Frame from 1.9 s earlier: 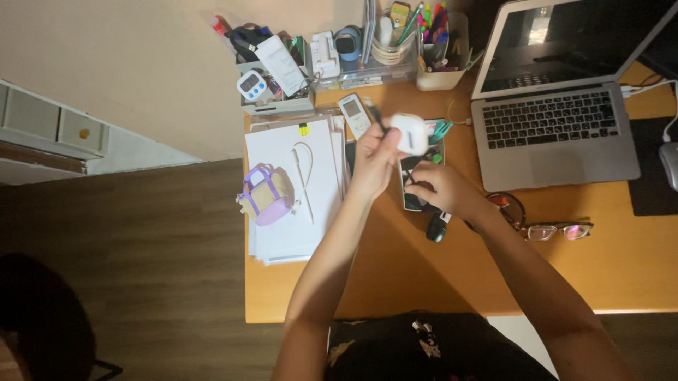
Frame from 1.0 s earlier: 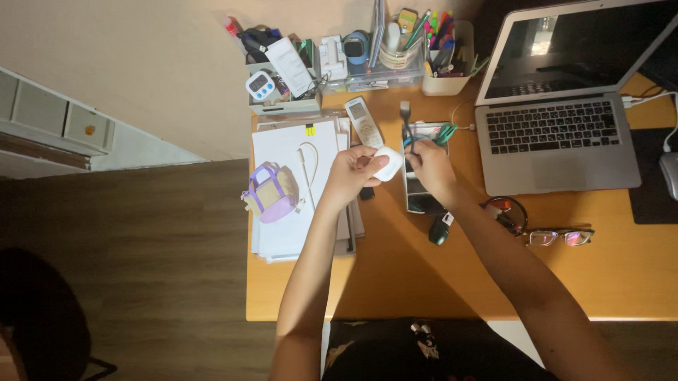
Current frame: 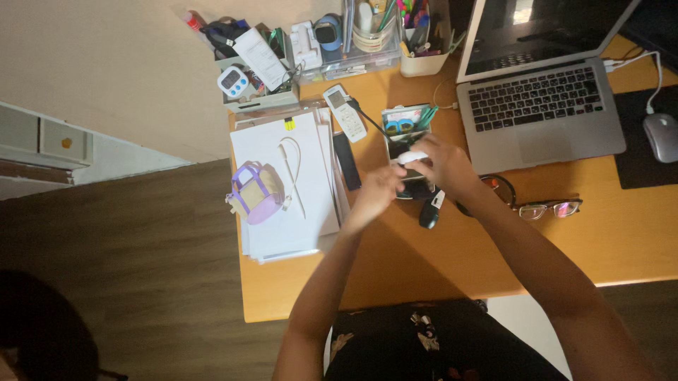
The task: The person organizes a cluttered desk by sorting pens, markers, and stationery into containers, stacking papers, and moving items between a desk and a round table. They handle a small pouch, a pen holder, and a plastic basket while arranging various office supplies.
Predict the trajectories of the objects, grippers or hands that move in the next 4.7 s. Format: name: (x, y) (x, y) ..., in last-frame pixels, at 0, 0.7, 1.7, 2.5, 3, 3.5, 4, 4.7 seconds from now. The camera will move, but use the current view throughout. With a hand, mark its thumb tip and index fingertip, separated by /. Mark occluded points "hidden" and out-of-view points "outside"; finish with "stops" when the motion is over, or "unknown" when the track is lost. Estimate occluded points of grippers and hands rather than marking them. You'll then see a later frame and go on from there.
dark green correction tape: (431, 210) (431, 210) (433, 216) (411, 191) (328, 99) (292, 36) (290, 43) (291, 33)
left hand: (399, 175)/(404, 181) (399, 163)/(400, 158) (406, 198)/(405, 189) (399, 218)/(403, 193) (327, 149)/(314, 129) (297, 125)/(291, 108) (290, 116)/(279, 91) (349, 167)/(349, 155)
right hand: (409, 166)/(411, 159) (430, 167)/(426, 167) (432, 212)/(434, 212) (413, 198)/(415, 188) (330, 110)/(330, 83) (298, 51)/(296, 24) (304, 60)/(299, 32) (341, 174)/(334, 156)

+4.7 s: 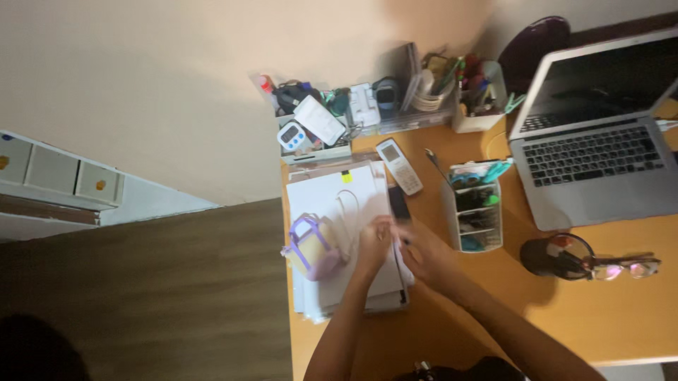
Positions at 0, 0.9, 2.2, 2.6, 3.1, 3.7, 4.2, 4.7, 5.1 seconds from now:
black remote control: (400, 210) (439, 239) (513, 281) stops
white stylus with cord: (346, 224) (346, 224) (389, 233) (506, 213) (516, 213) (496, 206) stops
eyeglasses: (624, 269) (624, 269) (602, 276) (645, 292) (645, 292) (645, 292) (607, 280) (627, 283) (625, 223)
left hand: (393, 232)/(391, 220) (430, 264)/(420, 250) (384, 232)/(385, 224) (479, 224)/(489, 217) (433, 215)/(428, 190) (448, 211)/(452, 186) (456, 232)/(449, 226) (468, 265)/(470, 262) (472, 263)/(472, 263)
right hand: (400, 246)/(394, 229) (496, 271)/(495, 263) (601, 276)/(608, 262) (581, 227)/(591, 204) (492, 197)/(495, 196) (547, 211)/(547, 201) (606, 260)/(634, 278) (613, 262)/(626, 274) (615, 217)/(622, 223)

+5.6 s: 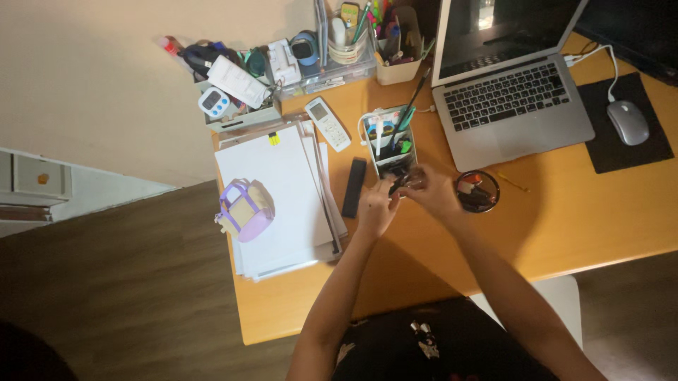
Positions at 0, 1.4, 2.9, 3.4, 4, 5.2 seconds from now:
eyeglasses: (405, 182) (359, 101) stops
black mesh pen cup: (476, 192) (456, 192) (409, 105) (409, 105) (408, 116) (420, 113)
white divided desk organizer: (393, 153) (399, 150) (362, 84) (363, 83) (374, 91) (376, 92)
left hand: (397, 193)/(394, 176) (418, 199)/(419, 187) (389, 104)/(380, 80) (383, 99)/(373, 78) (376, 134)/(381, 112) (345, 146)/(345, 131)
right hand: (403, 189)/(413, 169) (459, 182)/(459, 178) (371, 7)/outside outside (396, 119)/(392, 112) (434, 28)/(433, 20)

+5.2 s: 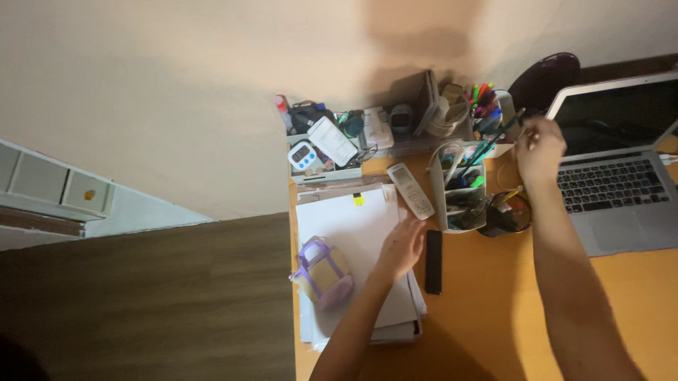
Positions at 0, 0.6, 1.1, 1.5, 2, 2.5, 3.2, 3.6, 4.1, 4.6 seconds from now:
black remote control: (433, 261) (433, 261) (433, 261) (433, 261) (433, 261) (429, 266) (407, 199) (403, 191) stops
black mesh pen cup: (506, 213) (506, 213) (499, 219) (500, 181) stops
white divided desk organizer: (463, 188) (461, 189) (460, 179) (459, 179) stops
white remote control: (410, 190) (410, 190) (410, 190) (410, 190) (414, 196) (425, 198) stops
purple and beige mini pouch: (322, 274) (322, 274) (322, 274) (322, 274) (322, 274) (322, 274) (322, 274) (322, 274) (326, 281) (497, 273)
left hand: (423, 235)/(425, 220) (447, 251)/(454, 232) (445, 242)/(453, 218) (445, 245)/(453, 218) (432, 240)/(430, 214) (419, 228)/(419, 205) (398, 242)/(398, 231) (396, 251)/(398, 238) (313, 276)/(309, 261) (336, 273)/(298, 265)
right hand: (526, 136)/(526, 128) (494, 159)/(496, 131) (490, 220)/(520, 200) (480, 184)/(509, 164) (467, 251)/(471, 236) (416, 290)/(434, 284) (413, 210)/(410, 216) (408, 211)/(414, 199) (336, 311)/(313, 280) (482, 282)/(493, 262)

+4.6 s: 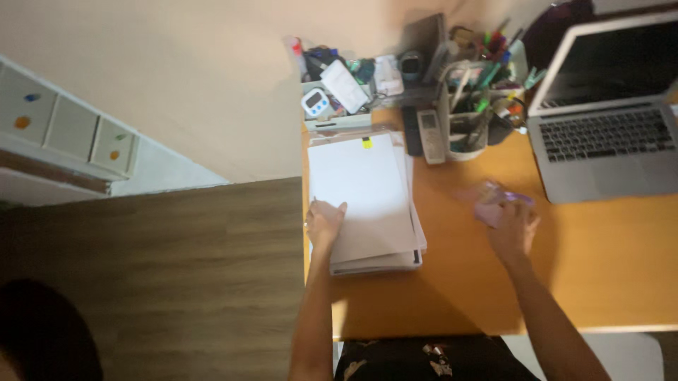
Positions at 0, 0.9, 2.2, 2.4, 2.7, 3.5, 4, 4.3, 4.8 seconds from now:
purple and beige mini pouch: (502, 207) (517, 227) stops
white papers with yellow binder clip: (359, 198) (370, 202) (361, 192) (361, 194) (348, 140) (367, 214) (367, 211) stops
left hand: (346, 207)/(311, 201) (344, 207)/(321, 199) (325, 196)/(321, 185) (325, 190)/(324, 179) (306, 160)/(299, 144) (335, 205)/(309, 194) (330, 204)/(305, 188) (340, 207)/(307, 190) (343, 213)/(321, 204)
right hand: (487, 218)/(500, 198) (399, 191)/(406, 186) (390, 183)/(394, 172) (388, 188)/(389, 175) (383, 149)/(388, 133) (389, 202)/(400, 190) (386, 197)/(393, 188) (388, 200)/(410, 181) (394, 193)/(405, 199)

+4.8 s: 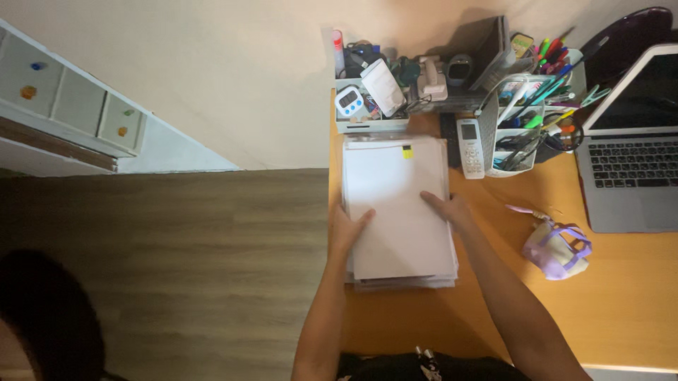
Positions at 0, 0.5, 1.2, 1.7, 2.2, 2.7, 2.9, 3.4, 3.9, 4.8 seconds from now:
white papers with yellow binder clip: (398, 210) (390, 221) (398, 227) (395, 219) (410, 228) (406, 223) (414, 225) (410, 225) (405, 167) (407, 195)
stack of papers and plastic sleeves: (399, 213) (392, 224) (400, 227) (397, 220) (406, 228) (402, 228) (409, 230) (406, 231) (408, 147) (412, 157)
left hand: (372, 212)/(348, 200) (358, 209)/(345, 210) (368, 205)/(358, 201) (364, 213)/(346, 196) (360, 214)/(363, 214) (344, 202)/(364, 198) (350, 207)/(370, 213) (349, 212)/(357, 215) (366, 189)/(354, 166) (359, 200)/(342, 163)
right hand: (425, 196)/(435, 202) (418, 210)/(438, 213) (430, 218)/(435, 223) (424, 207)/(432, 213) (440, 215)/(434, 218) (438, 206)/(429, 212) (443, 207)/(432, 213) (441, 209)/(431, 217) (438, 177)/(440, 161) (452, 189)/(459, 156)

